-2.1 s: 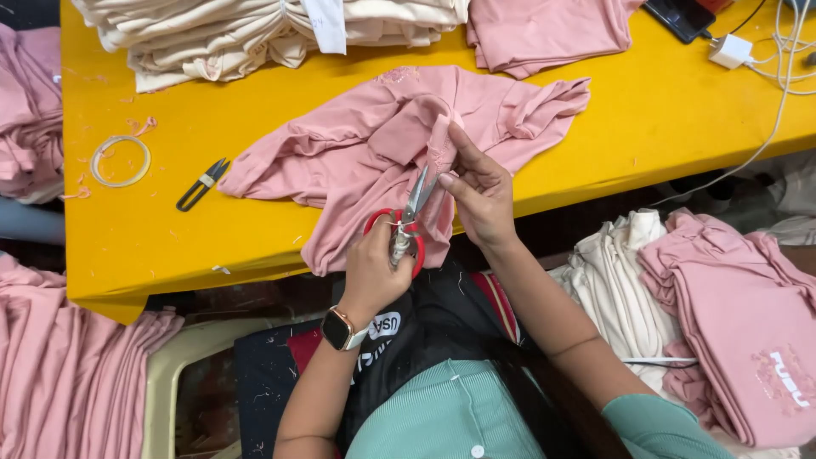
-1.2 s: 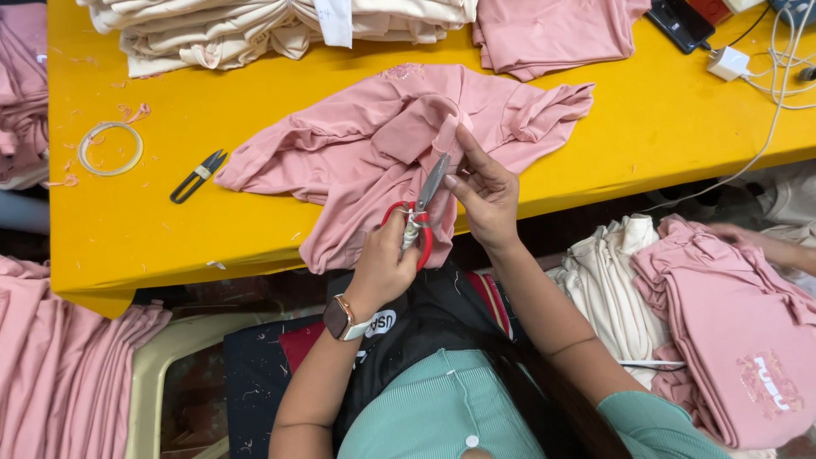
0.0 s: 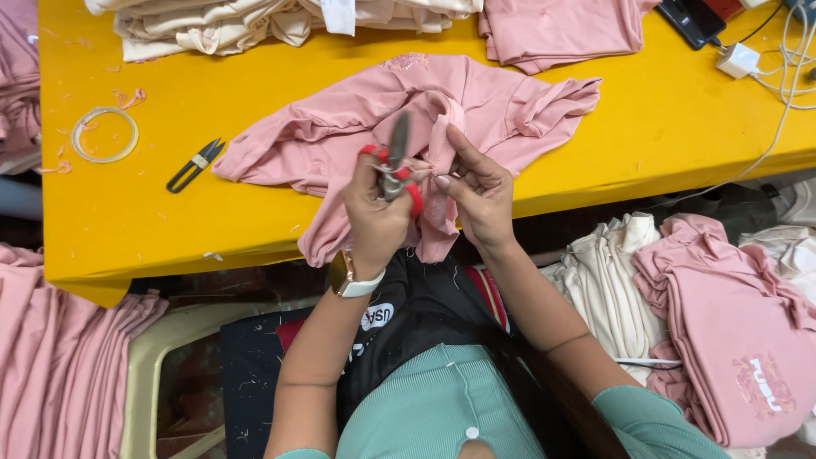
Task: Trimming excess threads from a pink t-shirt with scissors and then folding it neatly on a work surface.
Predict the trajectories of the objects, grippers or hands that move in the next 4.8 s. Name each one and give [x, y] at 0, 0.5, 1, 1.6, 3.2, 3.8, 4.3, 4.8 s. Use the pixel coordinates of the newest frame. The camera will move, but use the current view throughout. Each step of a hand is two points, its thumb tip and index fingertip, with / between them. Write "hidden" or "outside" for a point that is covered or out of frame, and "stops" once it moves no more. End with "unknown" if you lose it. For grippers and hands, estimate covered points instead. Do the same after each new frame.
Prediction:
pink t-shirt: [418, 140] [409, 143] [404, 139] [408, 151] [393, 167] [392, 154] [339, 79] [428, 62]
red-handled scissors: [394, 168] [385, 183] [409, 175] [380, 190] [416, 214] hidden hidden [208, 121]
left hand: [426, 175]/[404, 166] [418, 185]/[396, 174] [419, 189]/[410, 170] [418, 193]/[395, 180] [406, 252]/[412, 228] [428, 81]/[434, 83] unknown
right hand: [437, 180]/[456, 129] [442, 180]/[459, 128] [440, 181]/[458, 129] [443, 185]/[462, 134] [445, 184]/[469, 134] [458, 195]/[495, 153] [338, 230]/[337, 217] unknown

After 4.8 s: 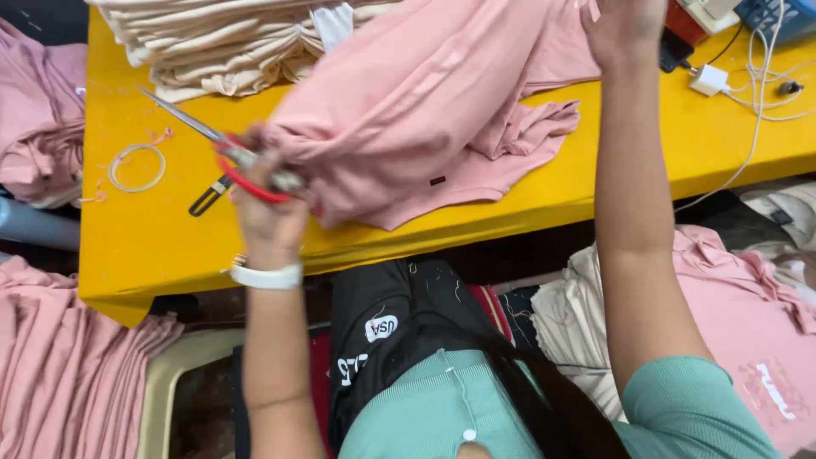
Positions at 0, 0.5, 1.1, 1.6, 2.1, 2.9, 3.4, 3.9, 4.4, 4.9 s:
pink t-shirt: [421, 96] [435, 117] [447, 127] [458, 126] [456, 127] [455, 130] [455, 129] [454, 130] [448, 128] [447, 127]
red-handled scissors: [233, 152] [343, 238] [382, 224] [390, 226] [413, 246] [418, 241] [421, 234] [423, 234] stops
left hand: [277, 153]/[257, 136] [374, 233]/[363, 210] [407, 238]/[382, 226] [412, 248]/[402, 225] [407, 275]/[400, 264] [414, 273]/[409, 257] [416, 268]/[412, 249] [419, 269]/[415, 248] [417, 266]/[414, 248] [420, 262]/[418, 245]

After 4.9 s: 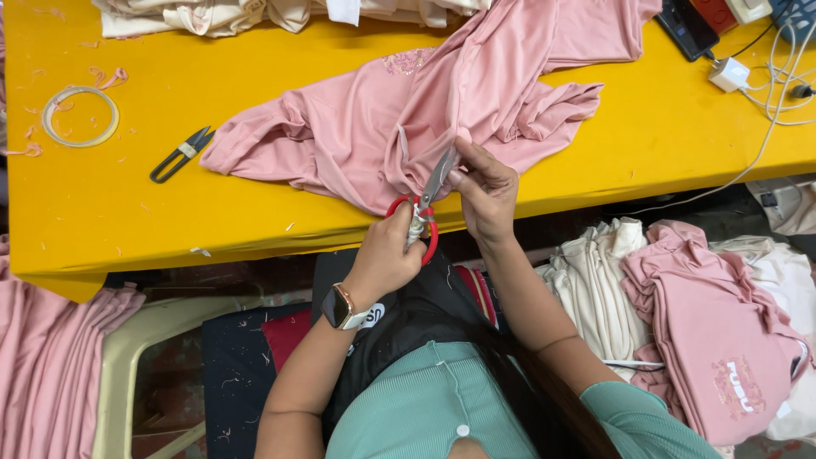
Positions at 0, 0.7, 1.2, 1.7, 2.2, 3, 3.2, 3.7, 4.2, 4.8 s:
right hand: [444, 178]/[460, 142] [452, 175]/[468, 140] [455, 173]/[468, 143] [452, 178]/[473, 135] [452, 178]/[471, 136] [453, 177]/[479, 128] [453, 176]/[480, 129] [452, 173]/[478, 128] [451, 174]/[474, 130] [453, 173]/[473, 136]

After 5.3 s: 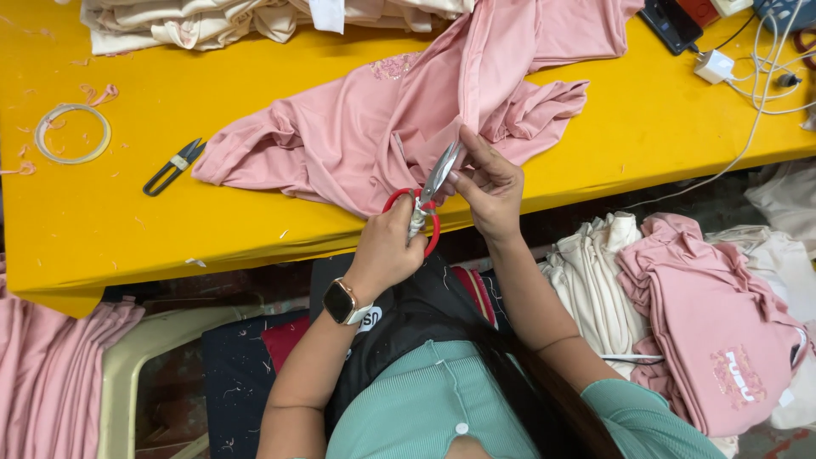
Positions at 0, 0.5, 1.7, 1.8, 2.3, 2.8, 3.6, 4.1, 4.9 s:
pink t-shirt: [462, 98] [464, 88] [477, 87] [477, 88] [476, 90] [473, 91] stops
red-handled scissors: [425, 201] [427, 195] [441, 194] [441, 195] [438, 200] stops
left hand: [416, 238]/[416, 216] [420, 235]/[418, 214] [436, 233]/[431, 214] [436, 234]/[431, 214] stops
right hand: [444, 178]/[465, 133] [446, 176]/[467, 132] [457, 178]/[479, 132] [457, 178]/[480, 131] [457, 177]/[481, 131] [460, 177]/[483, 131] [461, 173]/[478, 136] [458, 178]/[480, 133] [454, 180]/[478, 136]

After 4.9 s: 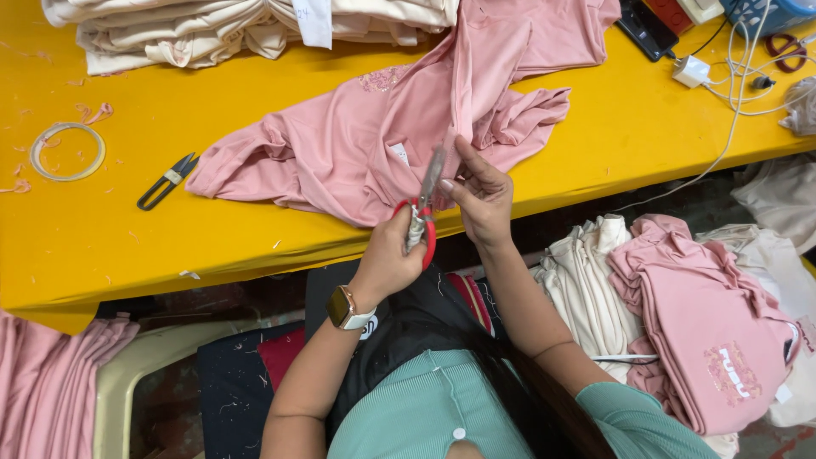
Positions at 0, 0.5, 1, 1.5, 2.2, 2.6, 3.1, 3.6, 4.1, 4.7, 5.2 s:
pink t-shirt: [453, 105] [444, 110] [442, 117] stops
red-handled scissors: [422, 208] [385, 202] [391, 225] [408, 226] [414, 219] [412, 218] [414, 216] [417, 211] stops
left hand: [421, 243]/[421, 227] [410, 217]/[397, 207] [415, 245]/[409, 228] [404, 257]/[398, 239] [406, 254]/[402, 235] [407, 253]/[403, 235] [411, 253]/[409, 234] [413, 248]/[412, 230] stops
right hand: [442, 186]/[464, 143] [438, 198]/[438, 158] [437, 188]/[447, 149] [437, 194]/[458, 149] [438, 191]/[460, 146] [439, 183]/[455, 144] [442, 180]/[455, 148] [441, 186]/[460, 144] [447, 186]/[469, 141] stops

